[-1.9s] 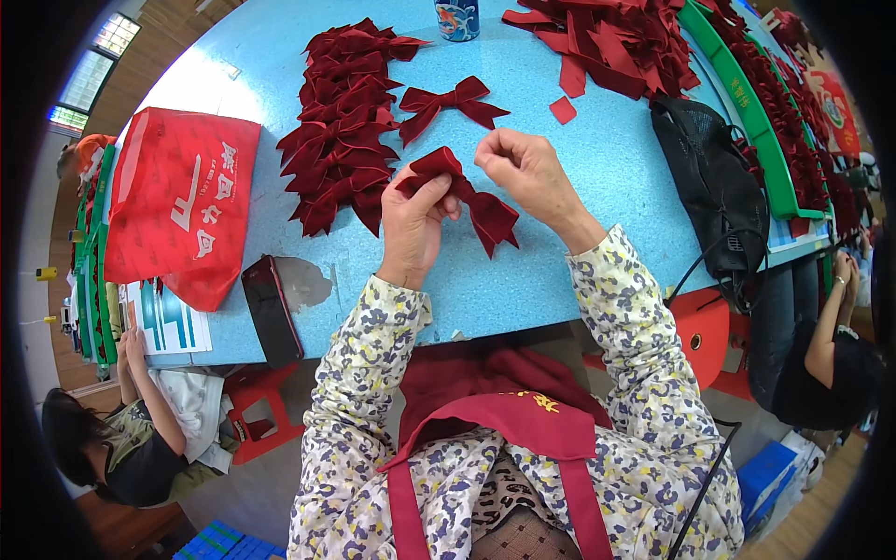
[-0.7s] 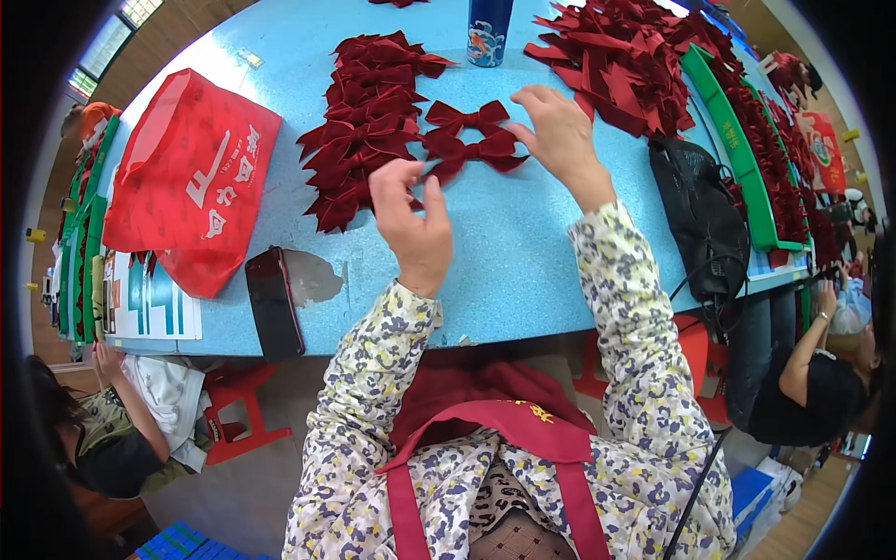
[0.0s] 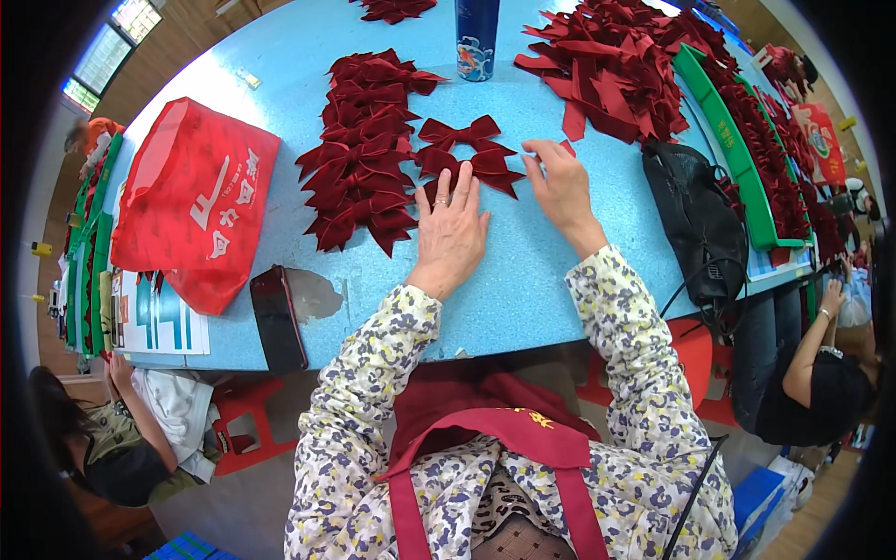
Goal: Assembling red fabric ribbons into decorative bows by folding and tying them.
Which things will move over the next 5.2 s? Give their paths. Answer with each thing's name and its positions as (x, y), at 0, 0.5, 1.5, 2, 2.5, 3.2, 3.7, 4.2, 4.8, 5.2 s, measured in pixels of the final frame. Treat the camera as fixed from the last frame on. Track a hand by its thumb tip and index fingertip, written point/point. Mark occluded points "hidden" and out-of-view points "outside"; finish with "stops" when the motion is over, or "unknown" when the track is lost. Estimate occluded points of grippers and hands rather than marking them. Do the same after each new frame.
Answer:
dark red ribbon bow: (466, 167) (428, 148) (435, 154) (444, 158) (448, 156) (448, 143) (449, 139) (438, 136) (437, 138) (428, 139)
left hand: (481, 218)/(472, 180) (455, 193)/(444, 154) (461, 193)/(453, 156) (470, 195)/(465, 162) (473, 192)/(467, 159) (469, 192)/(449, 158) (469, 189)/(454, 158) (478, 213)/(469, 199) (471, 198)/(460, 174) (473, 217)/(473, 207)
right hand: (519, 164)/(519, 148) (453, 139)/(467, 134) (456, 142)/(468, 144) (458, 146)/(464, 139) (460, 141)/(468, 138) (486, 117)/(494, 131) (482, 116)/(491, 124) (453, 140)/(450, 127) (456, 142)/(451, 128) (447, 149)/(437, 130)

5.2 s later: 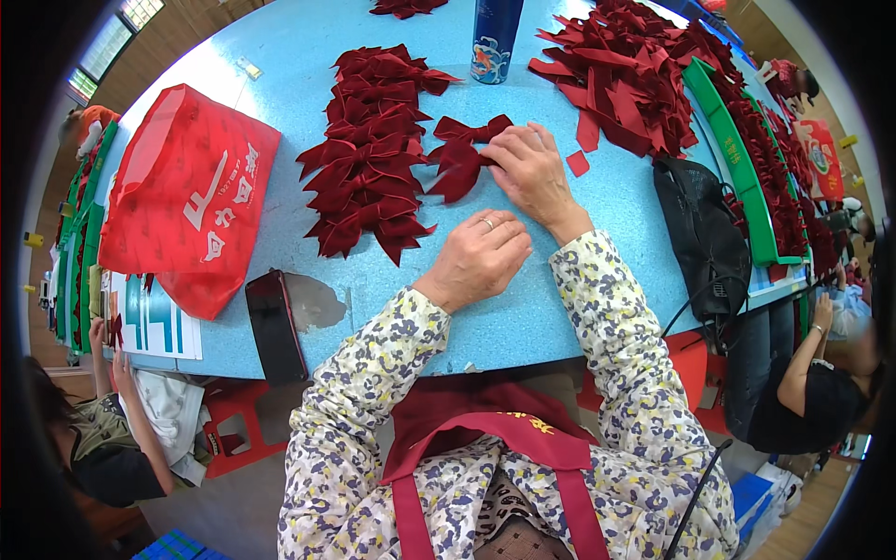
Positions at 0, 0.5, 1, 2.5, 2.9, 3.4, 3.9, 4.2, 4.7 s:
dark red ribbon bow: (477, 157) (496, 138) (489, 139) (457, 174) (464, 176) (479, 171) (502, 145) (492, 135) (492, 135)
left hand: (524, 248)/(527, 238) (550, 272)/(527, 268) (547, 272)/(516, 268) (432, 190)/(426, 181) (439, 180)/(436, 183) (450, 166)/(451, 183) (466, 183)/(466, 188) (543, 215)/(538, 217) (539, 252)/(533, 247)
right hand: (494, 168)/(486, 148) (525, 146)/(532, 145) (517, 142)/(505, 121) (466, 193)/(471, 171) (473, 185)/(479, 164) (498, 176)/(503, 154) (524, 156)/(527, 136) (567, 118)/(574, 101) (530, 99)/(536, 92)

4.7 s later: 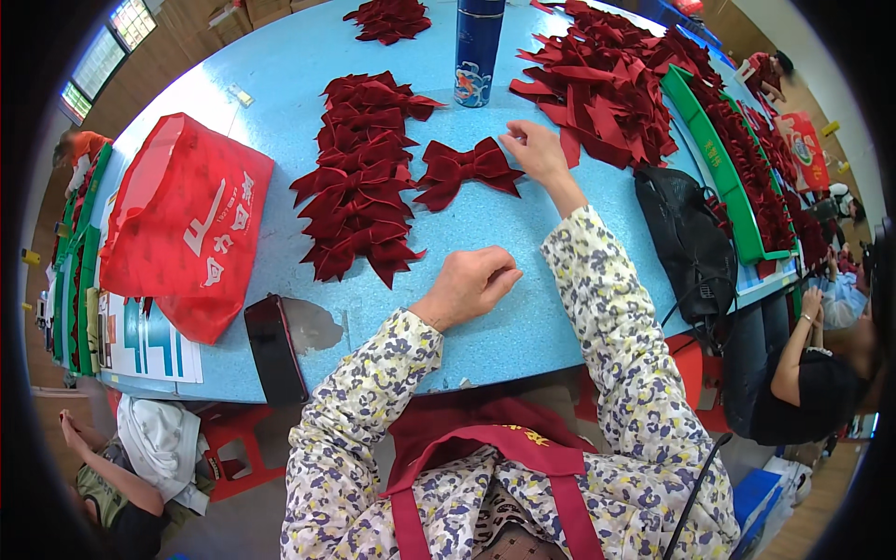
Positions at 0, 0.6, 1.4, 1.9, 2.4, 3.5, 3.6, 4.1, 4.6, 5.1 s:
dark red ribbon bow: (466, 167) (461, 137) (481, 113) (478, 100) (479, 110) (448, 128) stops
dark red ribbon bow: (461, 153) (461, 153) (461, 153) (461, 153) (461, 153) (453, 188) (461, 186) (492, 209) (474, 204) (473, 208)
right hand: (505, 135)/(512, 127) (476, 123)/(477, 122) (485, 111)/(489, 107) (468, 100)/(475, 99) (452, 111)/(453, 112) (433, 179)/(444, 178) (449, 180)/(453, 180) (558, 181)/(549, 181) (547, 204)/(536, 194) (536, 217)/(528, 205)

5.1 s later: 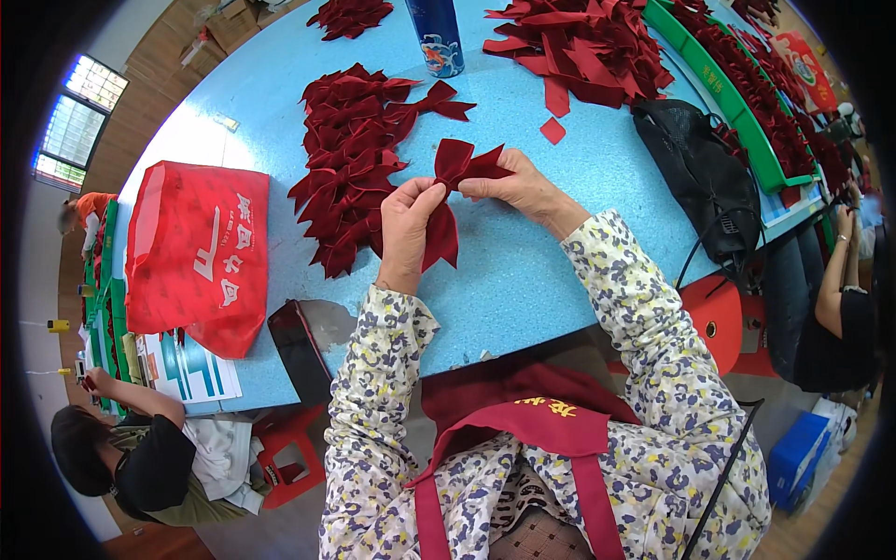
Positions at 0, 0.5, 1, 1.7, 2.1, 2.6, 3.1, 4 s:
dark red ribbon bow: (447, 186) (446, 189) (463, 196) (458, 201) (452, 166) (431, 198) (439, 206) (445, 174)
left hand: (441, 188)/(444, 186) (445, 194)/(444, 190) (463, 207)/(460, 205) (447, 205)/(442, 199) (379, 189)/(382, 178) (393, 207)/(396, 202) (413, 220)/(410, 210) (364, 212)/(361, 212)
right hand: (463, 191)/(457, 179) (474, 175)/(466, 160) (466, 186)/(466, 186) (455, 191)/(453, 194) (455, 155)/(451, 157) (416, 203)/(418, 196) (423, 224)/(421, 214) (424, 194)/(426, 185)

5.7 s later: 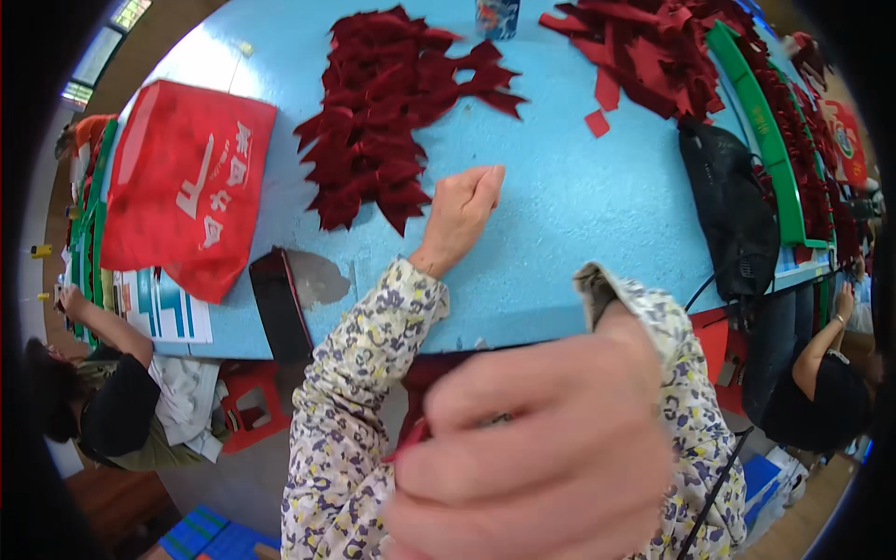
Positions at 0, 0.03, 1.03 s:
left hand: (496, 181)/(485, 216) (490, 181)/(479, 216) (481, 202)/(472, 231)
right hand: outside/(428, 543) outside/(430, 548) (385, 479)/(377, 482)

